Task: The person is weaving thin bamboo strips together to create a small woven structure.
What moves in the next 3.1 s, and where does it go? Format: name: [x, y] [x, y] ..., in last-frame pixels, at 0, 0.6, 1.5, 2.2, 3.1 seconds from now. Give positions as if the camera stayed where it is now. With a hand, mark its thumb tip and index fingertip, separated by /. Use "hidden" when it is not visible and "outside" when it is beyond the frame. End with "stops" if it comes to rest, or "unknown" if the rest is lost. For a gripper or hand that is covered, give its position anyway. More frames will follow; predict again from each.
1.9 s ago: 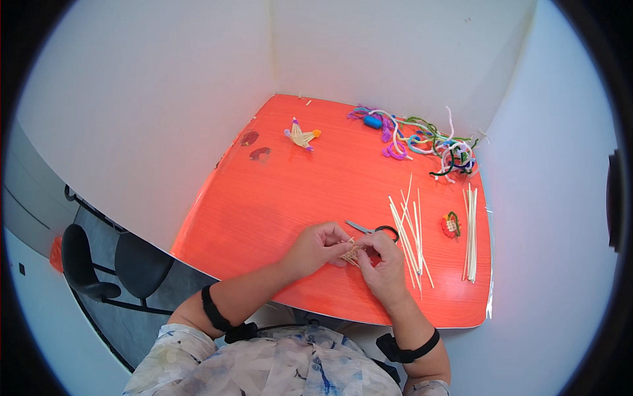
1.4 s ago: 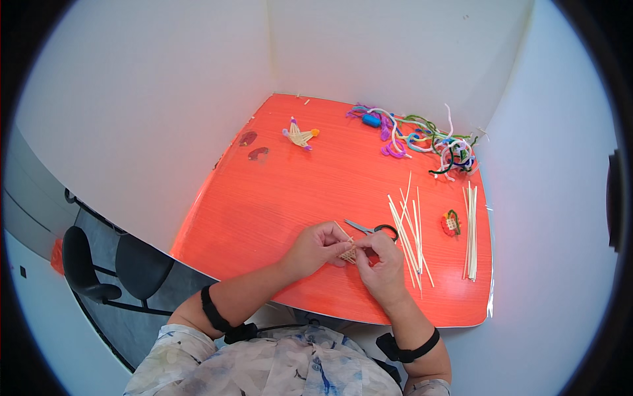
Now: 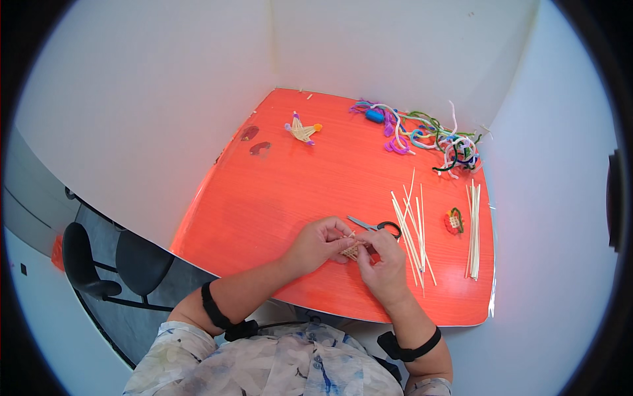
left hand: [350, 240]/[351, 238] [350, 239]/[348, 238] [350, 241]/[349, 240] [344, 229]/[344, 227] [346, 235]/[344, 234]
right hand: [362, 249]/[361, 238] [360, 249]/[361, 238] [359, 248]/[362, 241] [372, 240]/[376, 235] [370, 241]/[371, 239]

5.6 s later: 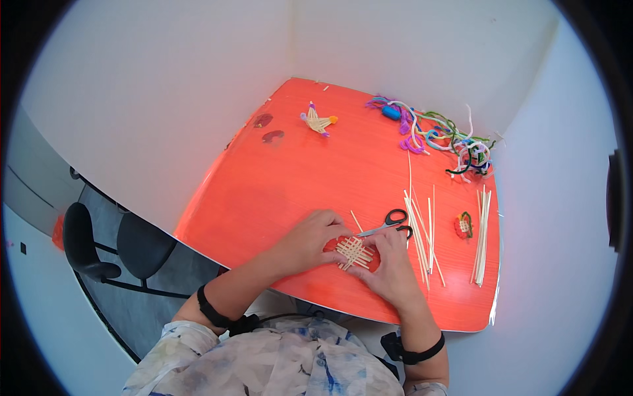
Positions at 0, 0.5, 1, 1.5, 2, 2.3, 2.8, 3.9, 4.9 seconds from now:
woven bamboo lattice: [354, 252] [354, 250] [353, 249] [353, 249] [354, 249] [354, 250] [354, 247] [343, 247] [345, 247]
left hand: [341, 261]/[348, 234] [341, 259]/[348, 233] [341, 260]/[344, 234] [340, 259]/[343, 235] [340, 260]/[343, 236] [340, 260]/[342, 237] [342, 249]/[343, 229] [332, 255]/[333, 230] [333, 253]/[334, 236]
right hand: [352, 268]/[367, 243] [355, 266]/[370, 242] [355, 266]/[370, 242] [355, 266]/[370, 243] [357, 266]/[370, 244] [357, 265]/[370, 245] [354, 263]/[369, 242] [361, 257]/[361, 236] [362, 256]/[366, 239]

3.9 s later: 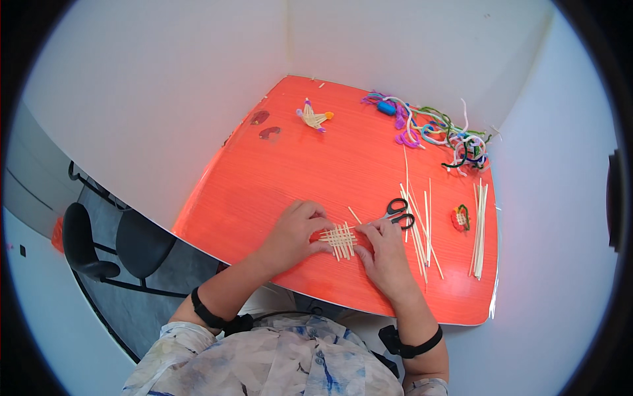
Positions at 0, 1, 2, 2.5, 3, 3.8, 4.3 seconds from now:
left hand: [330, 249]/[330, 224] [330, 246]/[331, 230] [331, 246]/[330, 232] [332, 247]/[331, 231] [334, 250]/[339, 240] [334, 258]/[335, 250] [335, 245]/[337, 224]

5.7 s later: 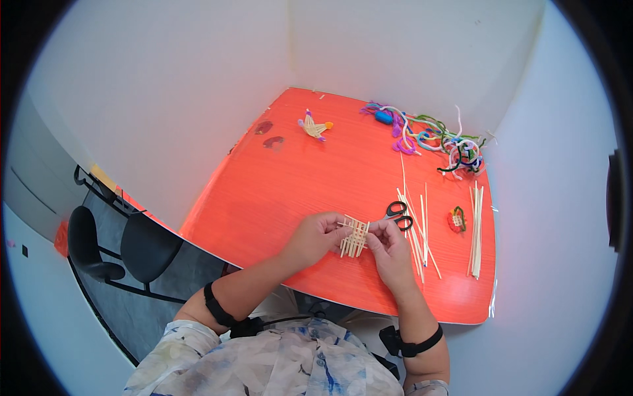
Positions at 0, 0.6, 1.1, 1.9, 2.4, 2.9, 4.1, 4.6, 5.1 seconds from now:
woven bamboo lattice: [354, 236] [357, 227] [361, 224] [363, 222] [354, 235] [362, 236] [361, 238] [359, 231] [360, 222]
left hand: [351, 230]/[355, 228] [343, 215]/[354, 214] [346, 225]/[352, 215] [343, 221]/[348, 222] [341, 216]/[343, 220] [351, 232]/[350, 220] [353, 234]/[351, 226] [351, 229]/[348, 224] [347, 227]/[339, 212]
right hand: [369, 236]/[370, 233] [367, 238]/[371, 219] [371, 234]/[378, 216] [371, 235]/[382, 219] [369, 238]/[380, 217] [367, 238]/[376, 220] [368, 238]/[376, 226] [367, 237]/[376, 220] [367, 237]/[370, 230]

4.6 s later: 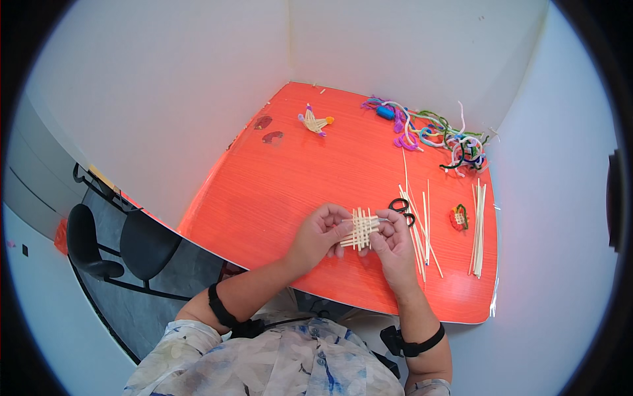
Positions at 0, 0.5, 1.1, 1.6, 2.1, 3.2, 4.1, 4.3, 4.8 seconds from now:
woven bamboo lattice: [360, 229] [361, 219] [358, 232] [355, 238] [353, 235] [343, 224] stops
left hand: [352, 226]/[349, 221] [348, 224]/[340, 209] [353, 236]/[350, 231] [352, 233]/[350, 237] [352, 232]/[352, 227] [338, 212]/[336, 198] [332, 208]/[330, 201] stops
right hand: [368, 235]/[377, 217] [368, 235]/[371, 227] [370, 232]/[373, 231] [364, 238]/[369, 237] [363, 238]/[367, 230] [431, 237]/[437, 228] [406, 153]/[408, 137] [399, 145]/[400, 129] [391, 134]/[386, 119]

